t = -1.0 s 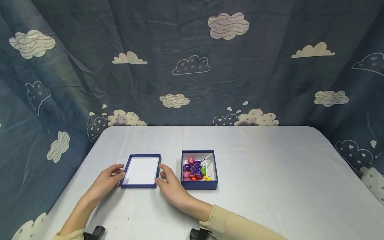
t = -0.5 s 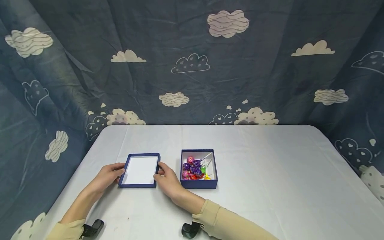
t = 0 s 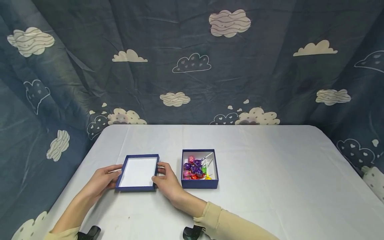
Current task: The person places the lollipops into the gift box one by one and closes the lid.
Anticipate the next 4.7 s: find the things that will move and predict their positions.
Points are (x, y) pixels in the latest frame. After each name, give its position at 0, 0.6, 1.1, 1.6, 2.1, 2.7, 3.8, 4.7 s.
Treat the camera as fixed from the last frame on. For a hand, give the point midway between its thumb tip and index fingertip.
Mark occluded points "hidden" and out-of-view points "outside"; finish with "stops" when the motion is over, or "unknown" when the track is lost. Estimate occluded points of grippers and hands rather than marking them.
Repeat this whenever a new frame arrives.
blue square gift box lid with white interior: (138, 173) (132, 169) (144, 164) (164, 160) (184, 155) (196, 146) (203, 149) (200, 158)
left hand: (129, 169) (122, 164) (131, 160) (151, 159) (170, 155) (181, 145) (189, 149) (190, 157)
right hand: (161, 169) (158, 165) (171, 160) (191, 155) (211, 150) (225, 143) (230, 147) (222, 155)

